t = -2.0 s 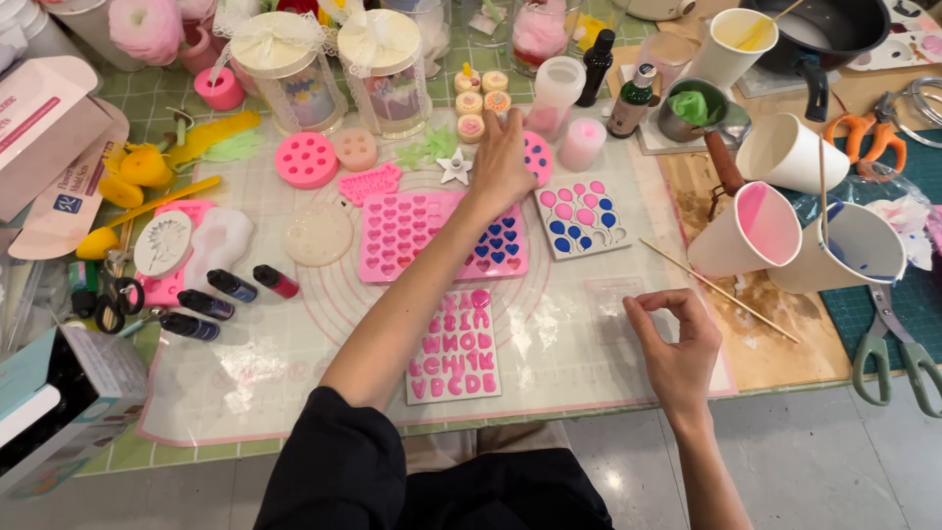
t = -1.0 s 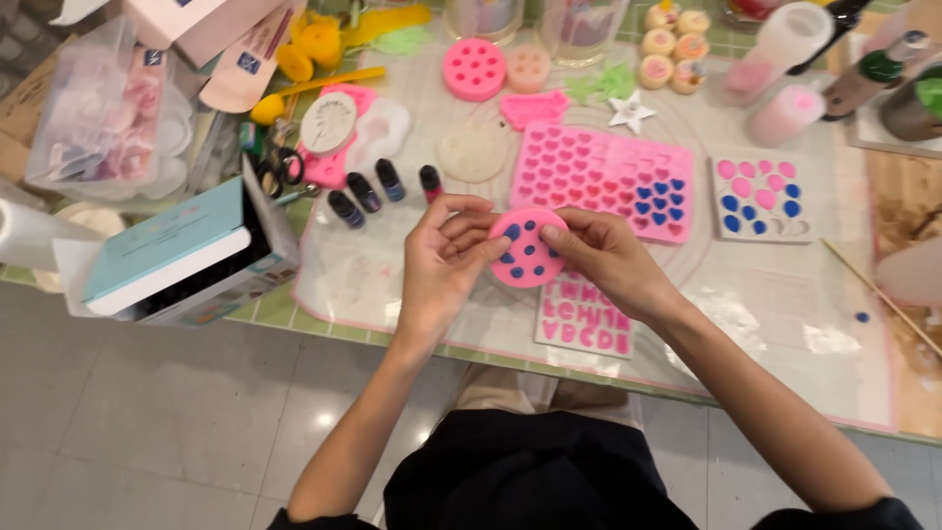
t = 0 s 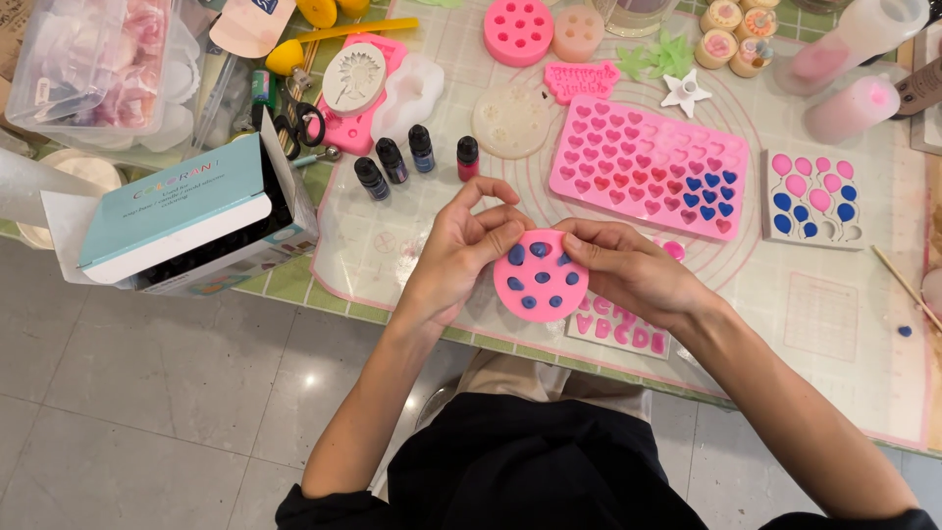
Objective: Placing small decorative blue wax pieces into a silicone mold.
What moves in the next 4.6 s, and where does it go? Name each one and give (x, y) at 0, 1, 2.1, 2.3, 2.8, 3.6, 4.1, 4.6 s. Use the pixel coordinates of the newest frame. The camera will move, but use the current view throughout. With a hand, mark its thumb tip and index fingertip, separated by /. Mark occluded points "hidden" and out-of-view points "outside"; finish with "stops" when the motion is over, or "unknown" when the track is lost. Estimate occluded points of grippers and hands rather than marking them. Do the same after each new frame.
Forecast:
round pink silicone mold with blue wax pieces: (540, 275) (535, 260) (517, 253) stops
small blue wax berry: (540, 249) (540, 245) (594, 246) (585, 241) (555, 242) (552, 257) (565, 267) (560, 274)
left hand: (522, 226)/(516, 200) (518, 216)/(495, 193) (590, 261)/(597, 230) (580, 252)/(589, 234) (542, 248)/(554, 240) (539, 262)/(551, 249) (548, 268)/(559, 264) (544, 273)/(557, 277)
right hand: (569, 240)/(539, 247) (552, 263)/(540, 237) (617, 236)/(595, 265) (611, 232)/(578, 260) (557, 257)/(545, 222) (555, 269)/(546, 241) (561, 280)/(566, 249) (560, 286)/(557, 255)

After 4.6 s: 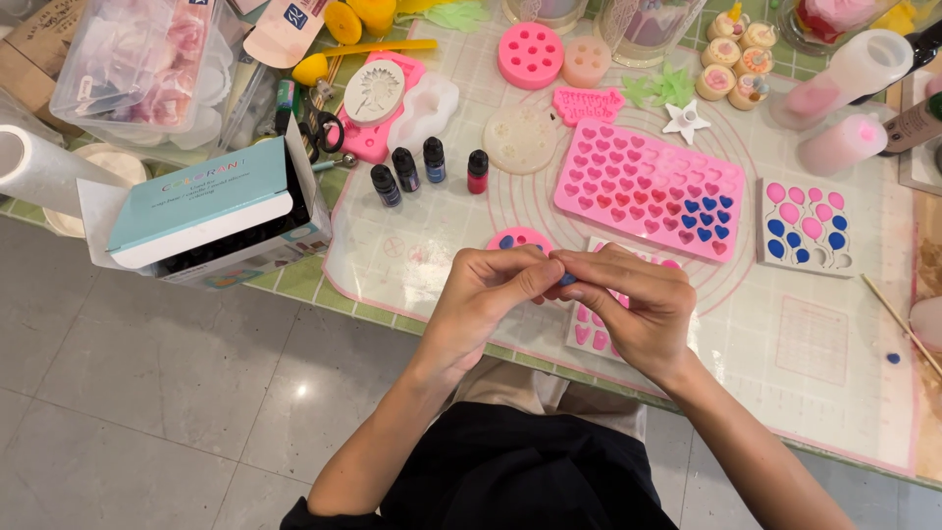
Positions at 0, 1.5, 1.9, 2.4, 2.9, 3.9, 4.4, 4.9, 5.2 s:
small blue wax berry: (567, 278) (567, 283) (562, 284) (560, 285) (593, 258) (559, 242) (571, 211) (543, 211) (530, 210)
left hand: (552, 276)/(564, 281) (547, 287)/(564, 278) (548, 291)/(566, 284) (547, 292)/(566, 285) (514, 247)/(527, 262) (543, 231)/(556, 252) (485, 216)/(493, 249) (542, 304)/(530, 212) (541, 301)/(520, 204)
right hand: (565, 290)/(564, 260) (566, 289)/(576, 266) (566, 294)/(574, 271) (568, 294)/(571, 271) (592, 273)/(596, 250) (570, 256)/(562, 217) (573, 224)/(572, 203) (539, 219)/(537, 202) (537, 225)/(529, 205)

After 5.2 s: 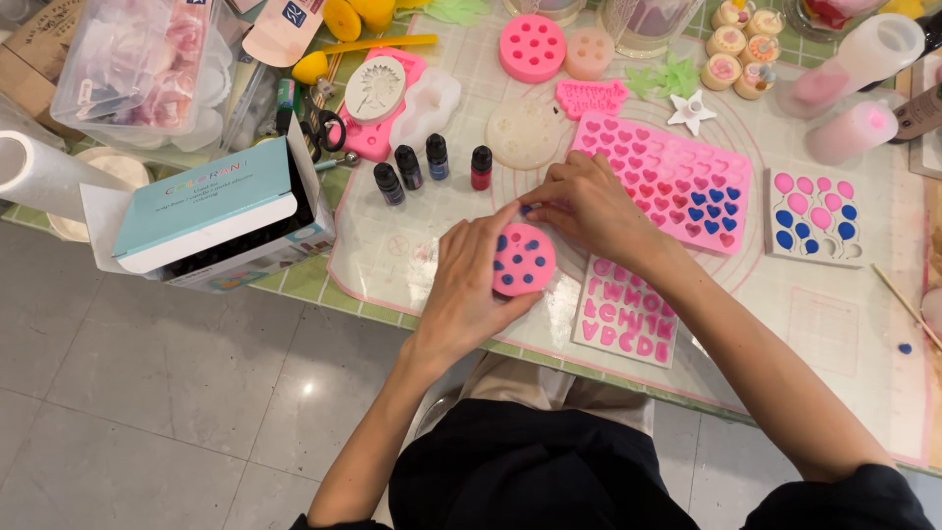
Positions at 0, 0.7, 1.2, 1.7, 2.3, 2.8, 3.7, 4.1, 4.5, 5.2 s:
round pink silicone mold with blue wax pieces: (520, 259) (526, 269) (530, 283) (518, 280) (522, 284) (520, 288) (523, 303) (524, 290) (518, 278) (518, 284)
small blue wax berry: (531, 244) (538, 254) (532, 264) (519, 259) (526, 265) (524, 268) (529, 273) (534, 267) (540, 241) (546, 252)
small blue wax berry: (528, 278) (544, 286) (555, 291) hidden hidden hidden hidden hidden (540, 279) (539, 280)
left hand: (538, 299)/(515, 202) (553, 304)/(505, 218) (519, 252)/(512, 215) (508, 247)/(482, 216) (510, 245)/(478, 221) (506, 246)/(476, 226) (510, 255)/(478, 234) (509, 255)/(473, 232) (505, 246)/(469, 224) (538, 260)/(551, 233)
right hand: (534, 222)/(525, 202) (559, 266)/(545, 254) (554, 256)/(536, 257) (535, 274)/(525, 240) (535, 285)/(527, 256) (534, 289)/(522, 259) (534, 300)/(529, 265) (538, 282)/(535, 254) (548, 259)/(538, 233) (562, 248)/(547, 251)

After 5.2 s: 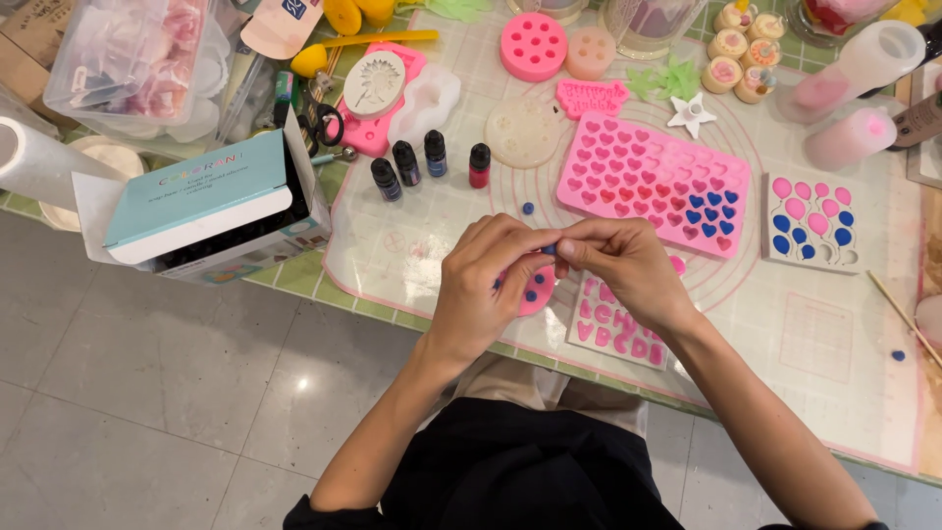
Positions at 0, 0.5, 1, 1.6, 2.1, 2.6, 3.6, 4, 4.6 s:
small blue wax berry: (551, 249) (520, 221) (535, 230) (519, 202) stops
left hand: (543, 257)/(557, 229) (510, 223)/(525, 221) (523, 234)/(536, 239) (519, 212)/(518, 200) (514, 215)/(519, 194) (517, 254)/(512, 247) (518, 250)/(487, 205) stops
right hand: (566, 245)/(551, 249) (569, 229)/(561, 218) (548, 244)/(539, 220) (564, 228)/(568, 216) (562, 250)/(562, 237) (548, 259)/(550, 253) (532, 290)/(533, 247) (534, 287)/(535, 245) (540, 284)/(540, 260)

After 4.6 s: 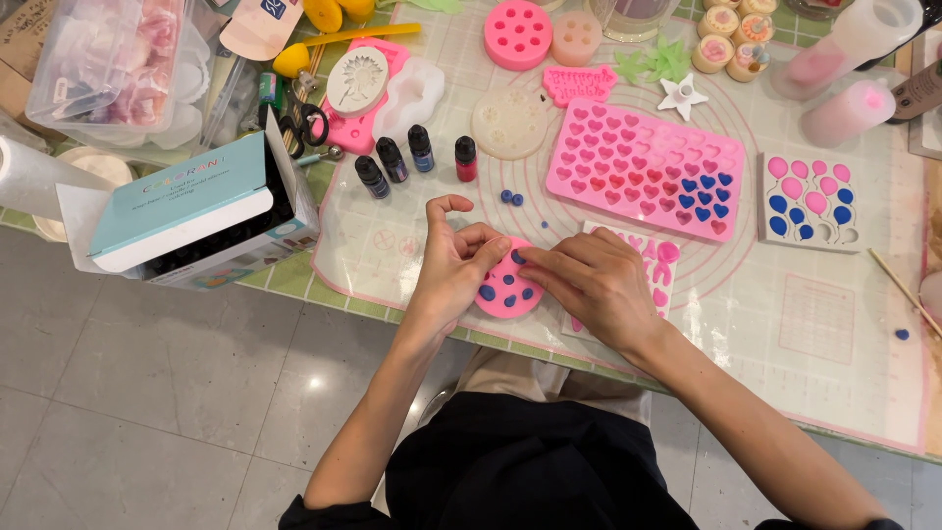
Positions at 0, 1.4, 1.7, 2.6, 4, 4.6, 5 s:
small blue wax berry: (520, 256) (579, 241) (572, 265) (490, 203) (501, 197) (493, 202) (493, 202)
left hand: (504, 240)/(471, 207) (497, 236)/(491, 206) (579, 284)/(584, 237) (495, 214)/(493, 195) (500, 206)/(494, 190) (510, 250)/(498, 235) (519, 256)/(516, 239)
right hand: (527, 277)/(525, 252) (596, 239)/(569, 245) (589, 262)/(563, 259) (555, 256)/(550, 239) (545, 263)/(542, 241) (536, 282)/(536, 246) (539, 278)/(530, 245)

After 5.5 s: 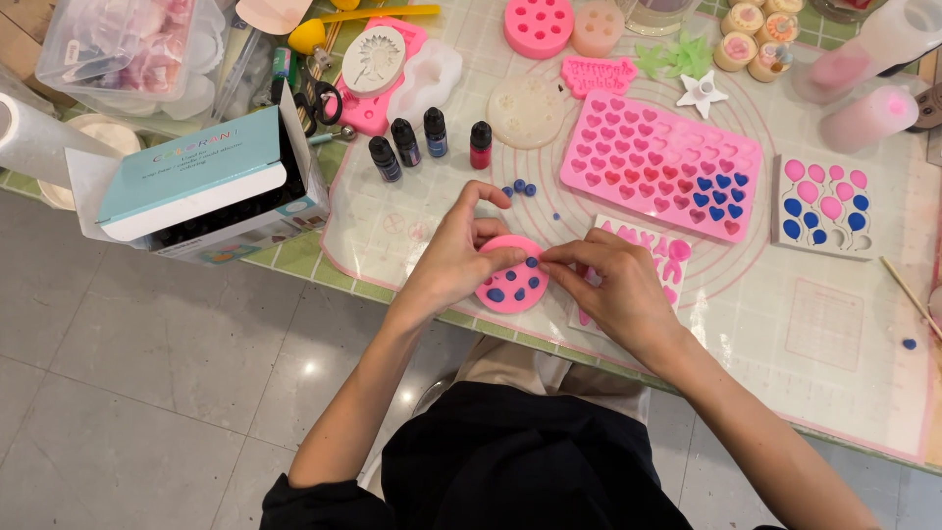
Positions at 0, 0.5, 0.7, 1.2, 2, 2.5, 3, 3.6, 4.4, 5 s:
round pink silicone mold with blue wax pieces: (509, 275) (507, 278) (506, 276) (500, 273) (504, 275) (517, 265) (496, 270) (481, 277) (500, 274) (500, 279)
small blue wax berry: (531, 262) (532, 266) (531, 265) (521, 260) (565, 242) (593, 231) (556, 221) (530, 215) stops
left hand: (524, 256)/(507, 209) (520, 254)/(497, 212) (520, 253)/(497, 211) (512, 243)/(489, 206) (512, 246)/(491, 208) (521, 247)/(504, 210) (499, 256)/(498, 216) (493, 261)/(498, 237) (500, 249)/(486, 212) (499, 249)/(468, 216)
right hand: (549, 273)/(546, 257) (532, 279)/(545, 259) (537, 275)/(547, 251) (545, 283)/(525, 254) (552, 287)/(527, 259) (605, 238)/(585, 223) (564, 232)/(554, 216) (557, 224)/(552, 204) (518, 273)/(525, 242) (514, 272)/(516, 241)

